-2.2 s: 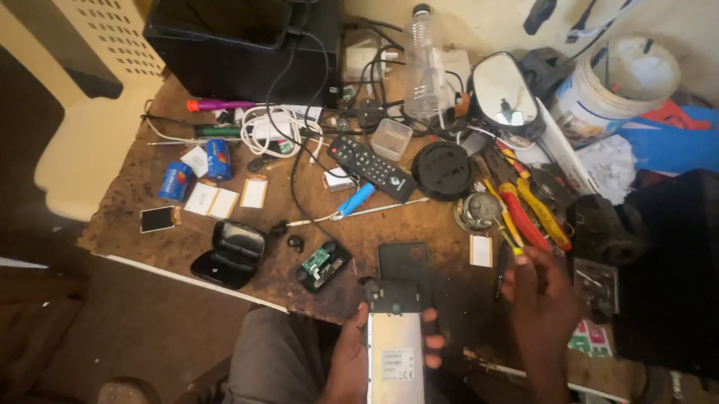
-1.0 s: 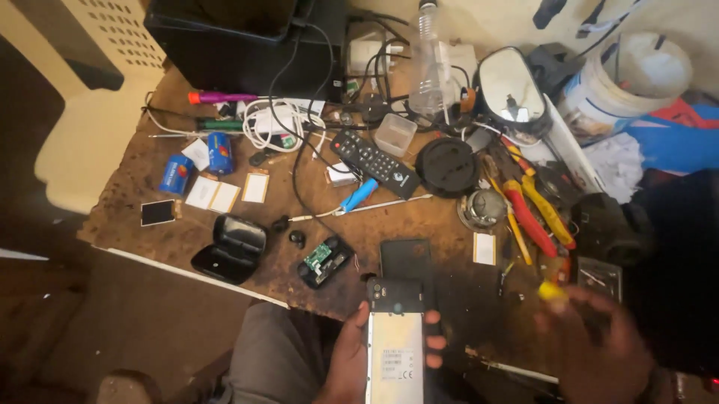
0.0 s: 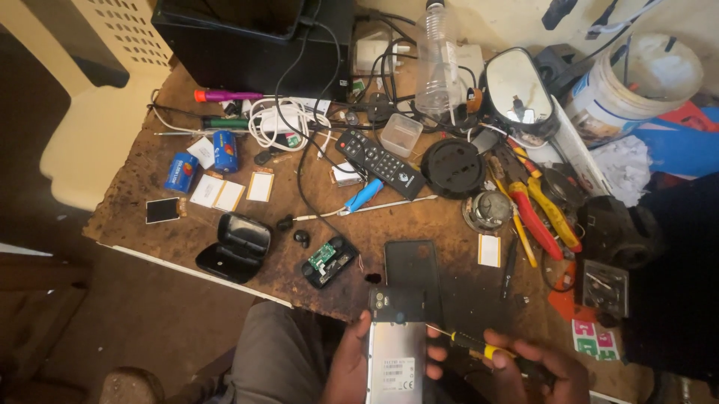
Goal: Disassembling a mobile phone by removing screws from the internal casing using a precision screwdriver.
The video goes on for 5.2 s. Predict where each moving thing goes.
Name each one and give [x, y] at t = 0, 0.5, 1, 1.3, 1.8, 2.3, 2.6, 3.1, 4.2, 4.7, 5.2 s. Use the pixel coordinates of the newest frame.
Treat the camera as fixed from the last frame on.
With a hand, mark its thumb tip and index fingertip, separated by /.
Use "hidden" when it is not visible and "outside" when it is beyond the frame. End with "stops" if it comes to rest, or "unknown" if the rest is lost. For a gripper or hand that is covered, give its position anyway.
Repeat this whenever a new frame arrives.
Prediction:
smartphone with exposed silver back: [398, 353] [412, 358] [403, 358] [401, 356] [398, 355] [395, 350] [394, 349] [393, 348] [403, 349] [400, 344] [391, 342]
yellow and black precision screwdriver: [485, 349] [490, 357] [475, 348] [470, 342] [470, 337] [470, 327] [470, 328] [471, 329] [469, 345] [452, 325] [450, 319]
left hand: [365, 314]/[435, 332] [384, 322]/[450, 337] [371, 321]/[442, 336] [369, 319]/[440, 335] [368, 314]/[436, 331] [365, 311]/[434, 326] [363, 309]/[434, 324] [360, 309]/[432, 323] [373, 310]/[443, 325] [373, 301]/[433, 333] [361, 298]/[393, 319]
right hand: [496, 350]/[523, 347] [501, 366]/[503, 365] [472, 347]/[475, 351] [482, 373]/[475, 381] [474, 333]/[483, 329] [460, 335]/[481, 318] [461, 332]/[483, 316] [469, 342]/[473, 323] [469, 353]/[470, 337] [454, 339]/[447, 311] [445, 326]/[446, 324]

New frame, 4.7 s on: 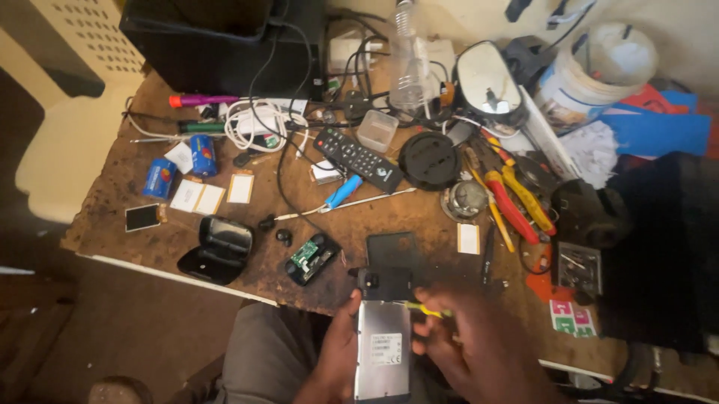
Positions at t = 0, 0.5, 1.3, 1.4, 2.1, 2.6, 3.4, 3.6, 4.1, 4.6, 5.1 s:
smartphone with exposed silver back: [384, 334] [376, 334] [372, 329] [371, 327] [384, 325] [382, 326] [384, 332] [383, 331] [388, 333] [393, 334] [395, 334]
yellow and black precision screwdriver: [430, 311] [428, 306] [423, 297] [424, 305] [445, 302] [437, 304] [452, 315] [464, 330] [424, 353] [419, 352] [414, 343]
left hand: [357, 295]/[416, 321] [346, 293]/[378, 311] [337, 286]/[396, 292] [338, 286]/[381, 291] [351, 281]/[410, 292] [348, 285]/[410, 295] [350, 289]/[419, 294] [350, 288]/[421, 293] [359, 291]/[413, 291] [364, 294]/[429, 306] [368, 291]/[433, 305]
right hand: [432, 325]/[426, 298] [420, 311]/[421, 309] [417, 296]/[415, 301] [426, 318]/[411, 301] [437, 302]/[441, 301] [441, 323]/[445, 307] [457, 328]/[456, 312] [465, 341]/[467, 325] [425, 360]/[423, 344] [419, 364]/[429, 352] [431, 352]/[418, 348]

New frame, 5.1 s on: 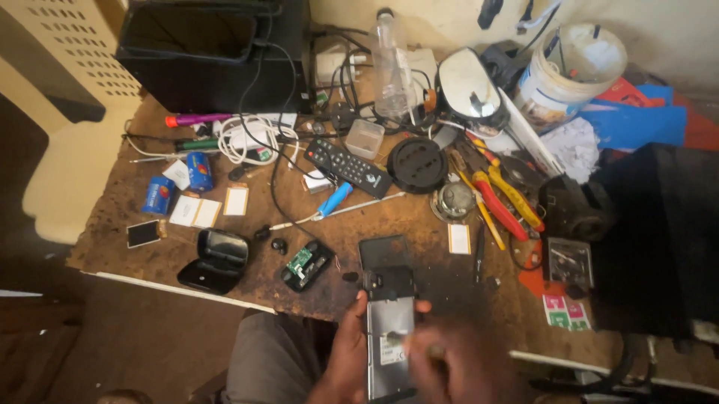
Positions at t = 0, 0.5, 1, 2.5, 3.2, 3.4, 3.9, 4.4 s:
smartphone with exposed silver back: [390, 336] [392, 332] [387, 326] [388, 327] [386, 325] [385, 324] [361, 331] [378, 332]
yellow and black precision screwdriver: [404, 341] [409, 327] [394, 327] [395, 333] [388, 334] [399, 335] [444, 299] [455, 336]
left hand: [362, 295]/[426, 306] [363, 289]/[419, 299] [358, 284]/[396, 297] [357, 287]/[422, 300] [358, 285]/[418, 299] [351, 284]/[413, 290] [324, 293]/[383, 286] [342, 290]/[404, 290]
right hand: [420, 349]/[408, 345] [399, 336]/[423, 309] [389, 352]/[394, 318] [401, 339]/[405, 341] [419, 355]/[398, 351] [415, 346]/[403, 347] [451, 308]/[448, 307] [461, 347]/[460, 329]

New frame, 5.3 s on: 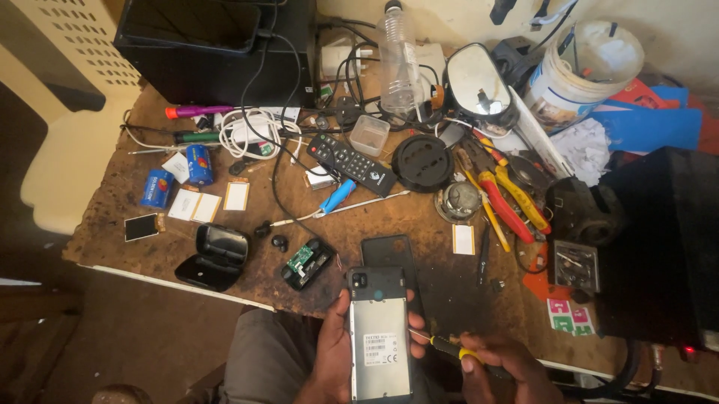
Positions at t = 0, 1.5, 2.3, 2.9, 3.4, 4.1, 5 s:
yellow and black precision screwdriver: [462, 352] [436, 338] [436, 336] [438, 334] [440, 332] [452, 325] [447, 316]
right hand: [465, 353]/[465, 339] [451, 370]/[444, 366] [445, 353]/[439, 349] [447, 360]/[437, 320] [450, 355]/[446, 341] [446, 329]/[461, 308] [449, 329]/[448, 319]

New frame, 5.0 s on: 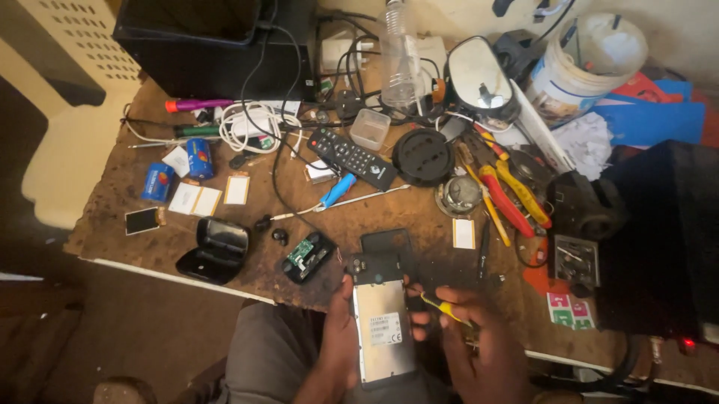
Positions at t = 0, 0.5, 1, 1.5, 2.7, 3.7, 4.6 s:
smartphone with exposed silver back: [383, 320] [390, 304] [389, 303] [390, 303] [383, 296] stops
yellow and black precision screwdriver: [447, 309] [419, 356] [422, 354] [414, 355] [401, 332] [391, 338] [399, 348]
left hand: [348, 278]/[410, 285] [343, 270]/[417, 284] [345, 271]/[423, 296] [348, 269]/[422, 293] [342, 260]/[412, 285] [347, 265]/[411, 283] [348, 262]/[410, 280]
right hand: [450, 321]/[448, 312] [420, 366]/[412, 345] [422, 354]/[413, 339] [424, 377]/[410, 348] [388, 340]/[408, 314] [399, 367]/[382, 345] [406, 374]/[408, 378]

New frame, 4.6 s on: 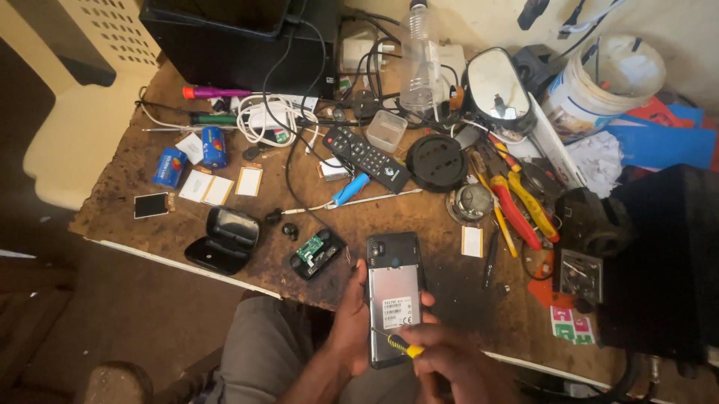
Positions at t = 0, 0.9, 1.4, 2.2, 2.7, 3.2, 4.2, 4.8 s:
yellow and black precision screwdriver: [411, 350] [418, 350] [468, 315] [472, 358] [471, 358] [449, 343] [455, 341] [461, 339]
left hand: [359, 261]/[419, 283] [357, 262]/[421, 285] [342, 271]/[412, 280] [348, 273]/[419, 287] [349, 274]/[420, 287] [352, 277]/[421, 289] [347, 271]/[417, 279] [344, 270]/[414, 279]
right hand: [417, 377]/[419, 380] [420, 365]/[426, 356] [465, 321]/[473, 308] [472, 360]/[482, 355] [470, 355]/[471, 343] [455, 349]/[447, 356] [466, 358]/[460, 346] [456, 352]/[463, 321]

